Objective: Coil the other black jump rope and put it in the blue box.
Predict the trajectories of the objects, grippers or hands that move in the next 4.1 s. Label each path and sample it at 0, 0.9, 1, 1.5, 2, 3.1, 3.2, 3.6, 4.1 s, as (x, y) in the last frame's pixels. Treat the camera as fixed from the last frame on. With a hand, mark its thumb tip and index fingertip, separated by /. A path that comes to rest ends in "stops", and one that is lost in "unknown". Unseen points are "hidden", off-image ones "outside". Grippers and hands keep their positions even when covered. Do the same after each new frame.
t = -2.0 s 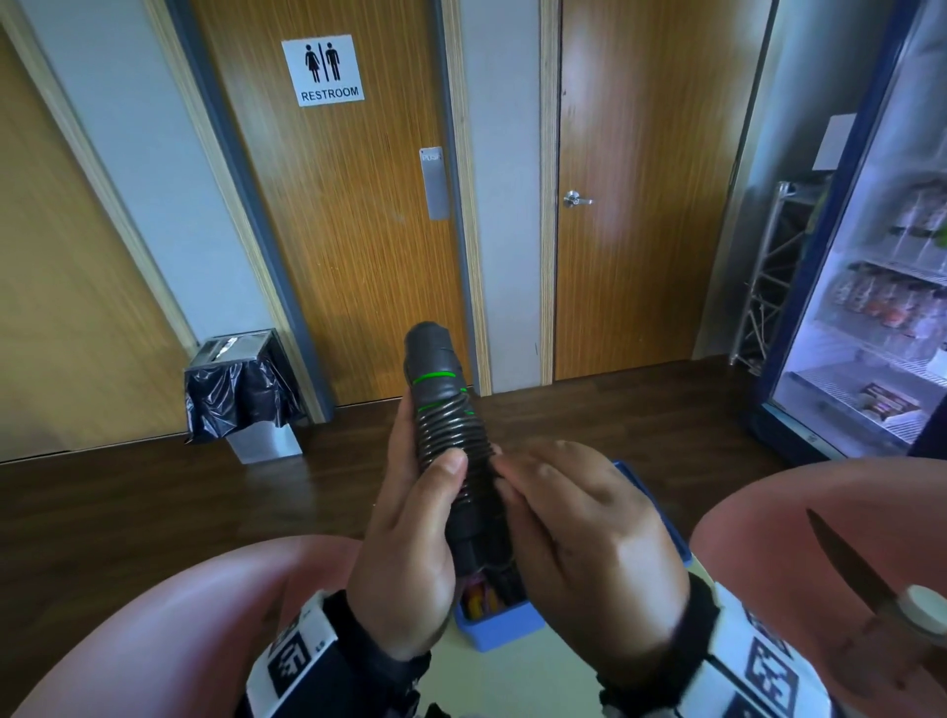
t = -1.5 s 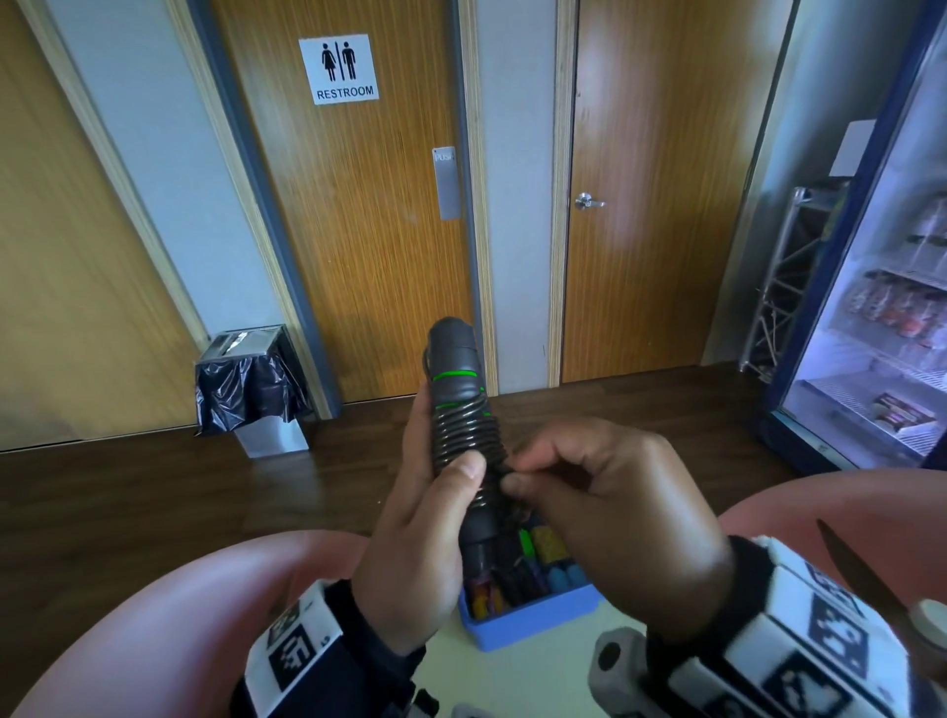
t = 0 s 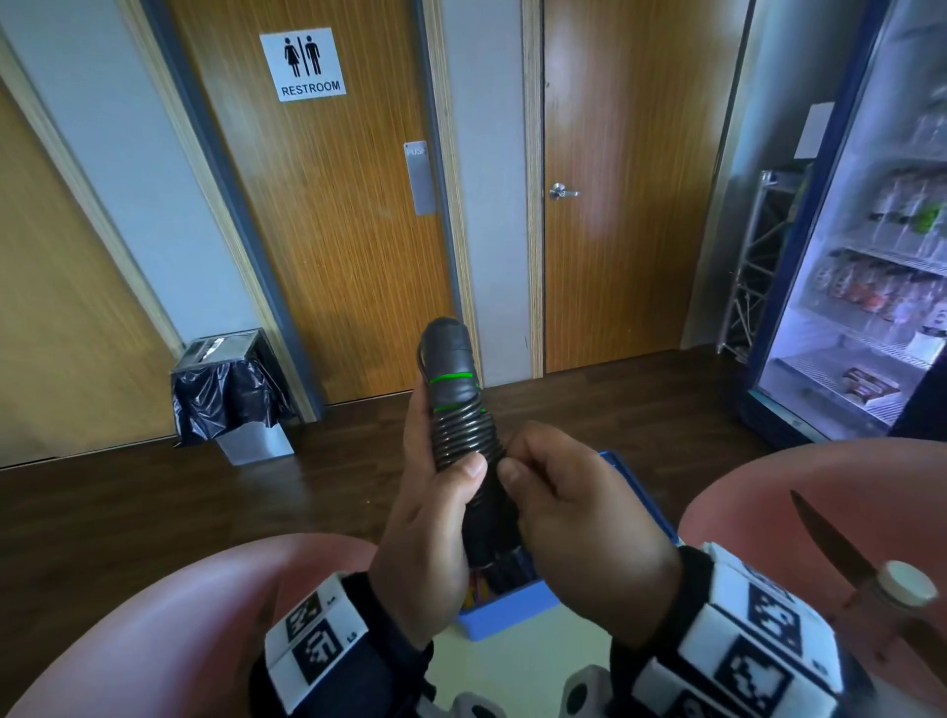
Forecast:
black jump rope with green rings: (468, 444) (543, 463) (563, 457) (638, 450) (624, 460) hidden hidden hidden (523, 545)
left hand: (485, 474)/(452, 378) (520, 384)/(499, 367) (536, 372)/(534, 364) (597, 383)/(599, 382) (569, 395)/(570, 395) unknown
right hand: (503, 462)/(517, 500) (556, 471)/(548, 463) (581, 464)/(568, 464) (652, 446)/(641, 459) (654, 467)/(617, 475) unknown

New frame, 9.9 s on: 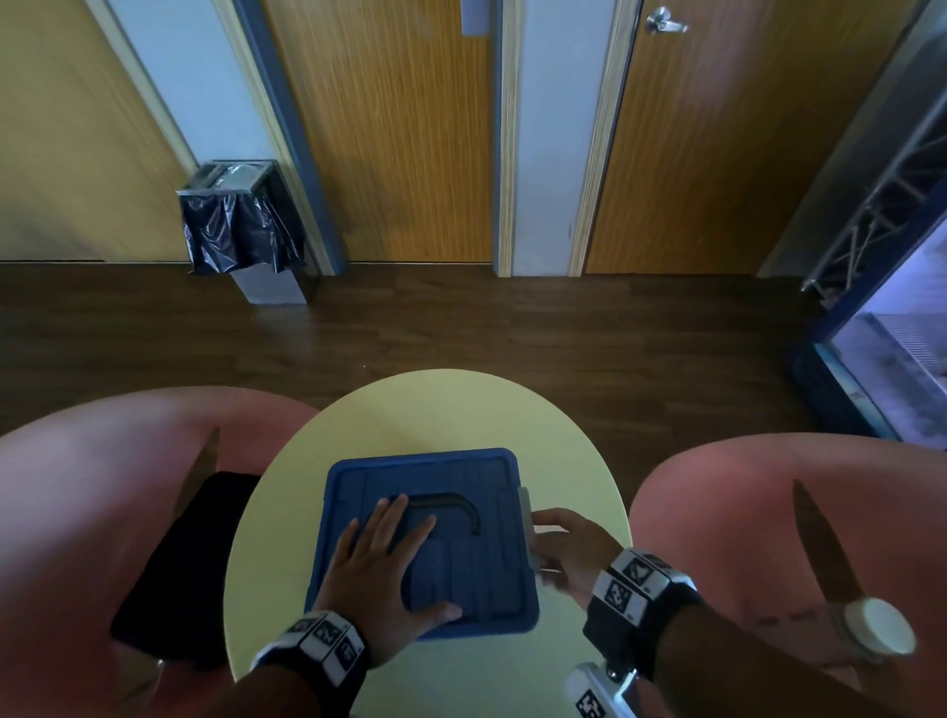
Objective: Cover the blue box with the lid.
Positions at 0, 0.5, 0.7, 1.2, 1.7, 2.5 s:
blue lid with black handle: (426, 540) (427, 542) (422, 542) (422, 540) (423, 520) (427, 518)
blue plastic box: (426, 560) (429, 562) (425, 560) (421, 556) (426, 538) (429, 537)
left hand: (460, 606)/(432, 508) (455, 583)/(428, 508) (359, 521)/(300, 506) (308, 548)/(318, 535) (342, 517)/(315, 553) (366, 710)/(336, 610)
right hand: (533, 550)/(526, 531) (478, 534)/(497, 475) (456, 585)/(469, 550) (463, 583)/(477, 540) (462, 561)/(474, 524) (533, 693)/(539, 578)

